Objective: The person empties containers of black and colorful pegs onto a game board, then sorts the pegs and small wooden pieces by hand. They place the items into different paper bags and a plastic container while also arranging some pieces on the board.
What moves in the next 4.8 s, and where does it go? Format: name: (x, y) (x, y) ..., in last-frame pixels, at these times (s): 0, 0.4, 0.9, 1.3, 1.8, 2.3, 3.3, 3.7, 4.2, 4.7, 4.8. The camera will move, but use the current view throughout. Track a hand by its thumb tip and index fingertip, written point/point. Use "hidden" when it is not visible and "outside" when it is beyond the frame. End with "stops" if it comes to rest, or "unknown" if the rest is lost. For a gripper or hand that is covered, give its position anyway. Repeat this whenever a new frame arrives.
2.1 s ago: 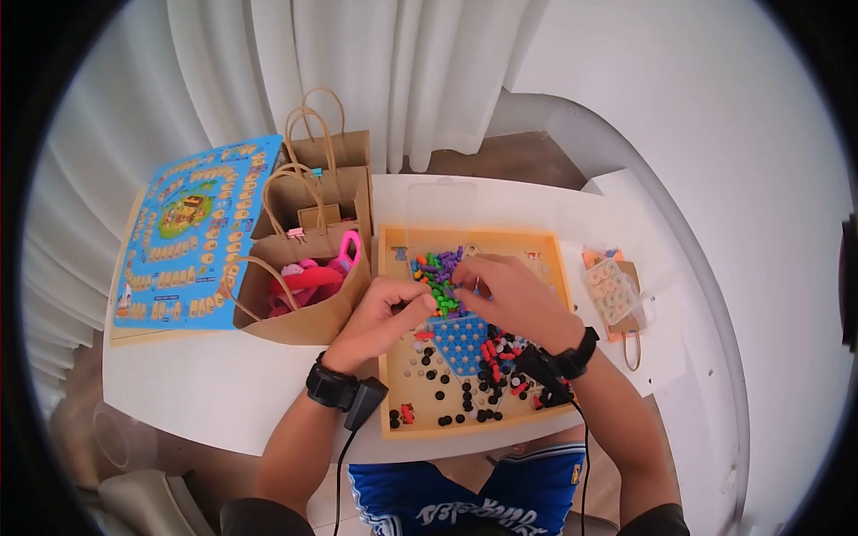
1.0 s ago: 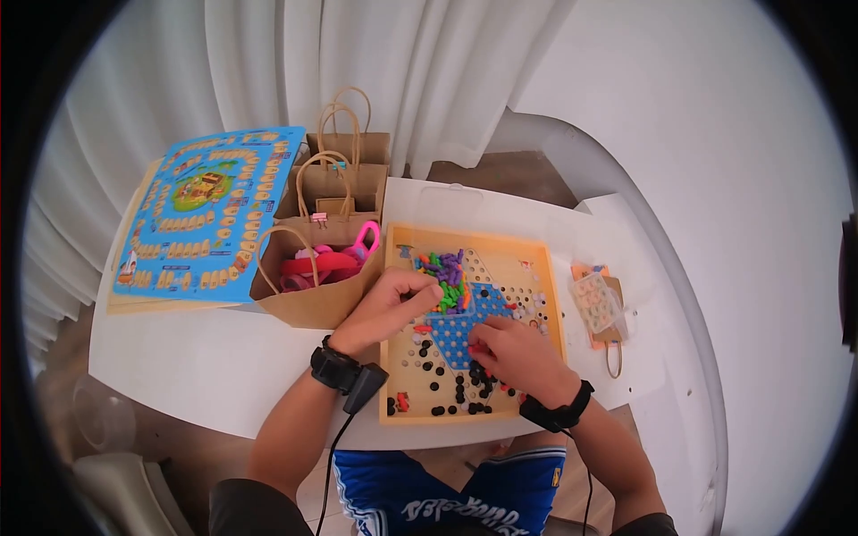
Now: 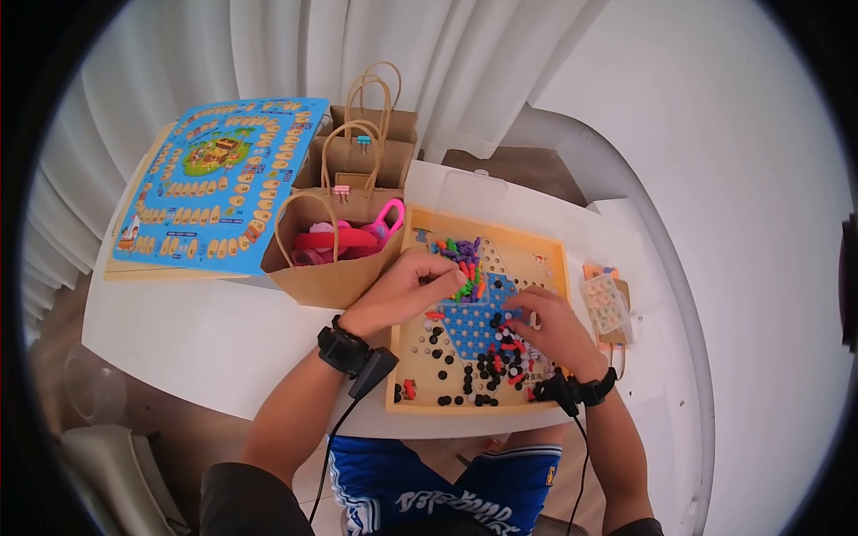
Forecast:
left hand: (465, 278)/(438, 297) (465, 277)/(438, 297) (464, 277)/(438, 297) (465, 278)/(438, 297) (465, 278)/(439, 297) (466, 277)/(435, 294) (465, 277)/(435, 297) (467, 277)/(434, 294) (467, 284)/(438, 297) (452, 324)/(455, 314) (448, 324)/(451, 312)
right hand: (517, 321)/(511, 309) (518, 339)/(517, 329) (521, 349)/(518, 338) (512, 352)/(508, 343) (507, 281)/(504, 269) (507, 334)/(500, 321) (525, 301)/(523, 293) (508, 282)/(504, 268) (591, 317)/(587, 316) stops

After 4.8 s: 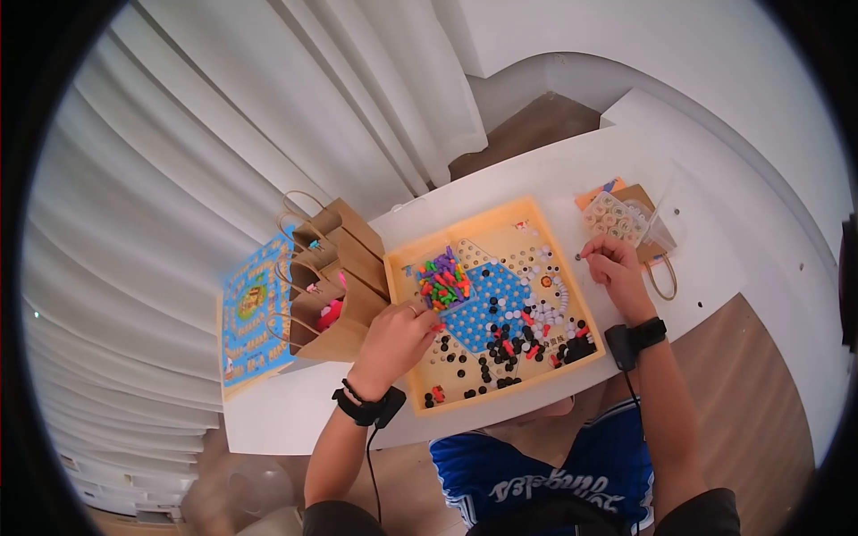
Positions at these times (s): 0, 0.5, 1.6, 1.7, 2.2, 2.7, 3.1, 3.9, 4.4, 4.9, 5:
red peg: (438, 394) (438, 394) (425, 269) (426, 268) hidden hidden hidden hidden hidden hidden hidden
left hand: (435, 333)/(433, 323) (437, 358)/(435, 352) (425, 276)/(418, 271) (427, 269)/(421, 265) (471, 328)/(470, 321) (501, 345)/(500, 334) (501, 341)/(500, 332) (505, 344)/(506, 336) (443, 293)/(443, 282) (439, 306)/(437, 296) (438, 304)/(436, 294)

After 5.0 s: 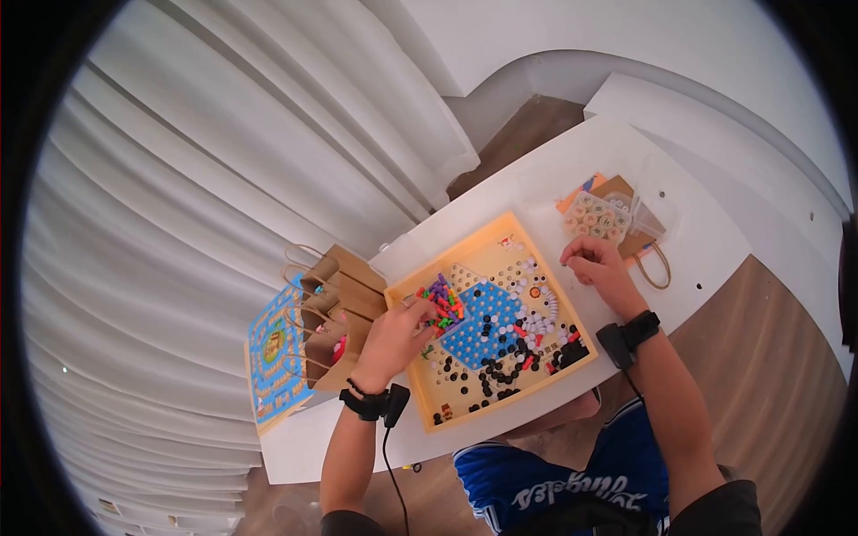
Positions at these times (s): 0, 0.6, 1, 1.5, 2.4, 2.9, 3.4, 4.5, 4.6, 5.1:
left hand: (431, 329)/(428, 320) (418, 321)/(420, 325) (419, 327)/(420, 333) (418, 331)/(421, 337) (401, 325)/(409, 343) stops
right hand: (571, 262)/(566, 263) (559, 275)/(556, 273) (530, 348)/(525, 345) (506, 334)/(504, 329) (493, 324)/(486, 317) (513, 365)/(508, 361) (532, 370)/(533, 366) (431, 323)/(426, 313) (424, 323)/(419, 313) (537, 315)/(525, 308)

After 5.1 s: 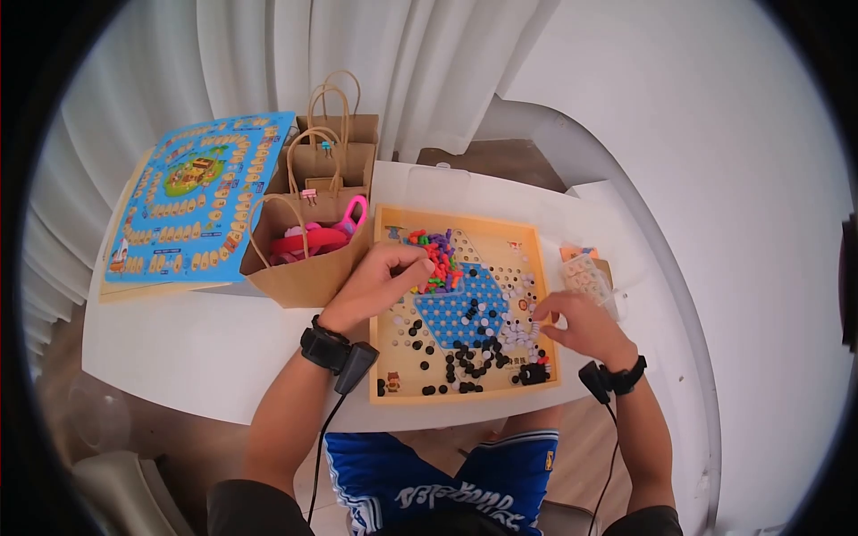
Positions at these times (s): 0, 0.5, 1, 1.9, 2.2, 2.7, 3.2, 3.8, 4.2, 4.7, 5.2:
red peg: (543, 360) (537, 353) (462, 264) hidden hidden hidden hidden hidden hidden hidden hidden
right hand: (543, 329)/(538, 318) (543, 357)/(542, 354) (475, 276)/(472, 265) (581, 272)/(579, 282) (568, 267)/(566, 278) (562, 271)/(559, 280) stops

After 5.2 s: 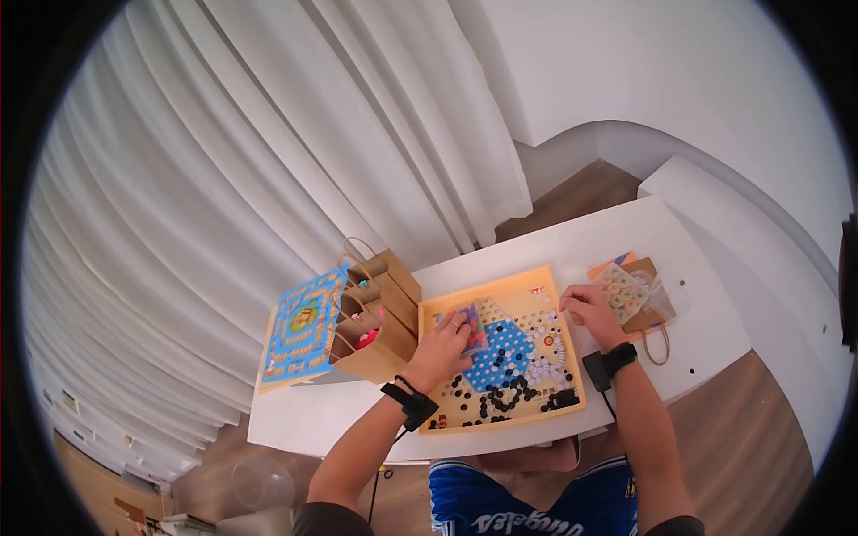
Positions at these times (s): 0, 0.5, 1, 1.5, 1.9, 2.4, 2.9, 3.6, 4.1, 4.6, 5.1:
clear plastic box of colorful pegs: (461, 331) (460, 331) (459, 333) (460, 331) (459, 332) (459, 335) (458, 341) (455, 334) (561, 324) (581, 343) (575, 351)
left hand: (464, 359)/(464, 332) (464, 359)/(464, 336) (461, 360)/(459, 341) (463, 358)/(460, 339) (461, 357)/(462, 338) (459, 362)/(454, 353) (439, 330)/(442, 334) (420, 337)/(426, 342) stops
right hand: (562, 301)/(564, 310) (564, 303)/(563, 312) (564, 305)/(563, 312) (563, 305)/(563, 312) (563, 304)/(564, 313) (563, 303)/(565, 312) (551, 304)/(553, 310) (450, 357)/(465, 311) (562, 349)/(580, 297) (586, 367)/(601, 332) (583, 370)/(595, 337)

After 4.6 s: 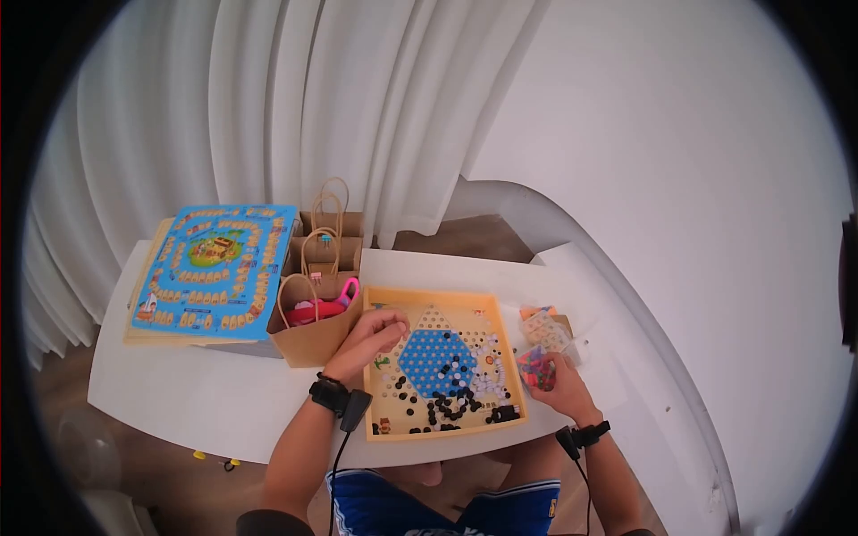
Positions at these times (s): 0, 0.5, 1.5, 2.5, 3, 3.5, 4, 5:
empty clear plastic box: (574, 346) (574, 346) (574, 346) (579, 348) (427, 344) stops
left hand: (404, 326)/(404, 335) (404, 322)/(403, 338) (396, 312)/(402, 338) stops
right hand: (531, 388)/(545, 362) (531, 390)/(543, 365) (592, 363)/(593, 355) (585, 358)/(588, 354) (430, 357)/(425, 352) (446, 337)/(439, 327) (462, 377)/(457, 368) (453, 367)/(449, 362)

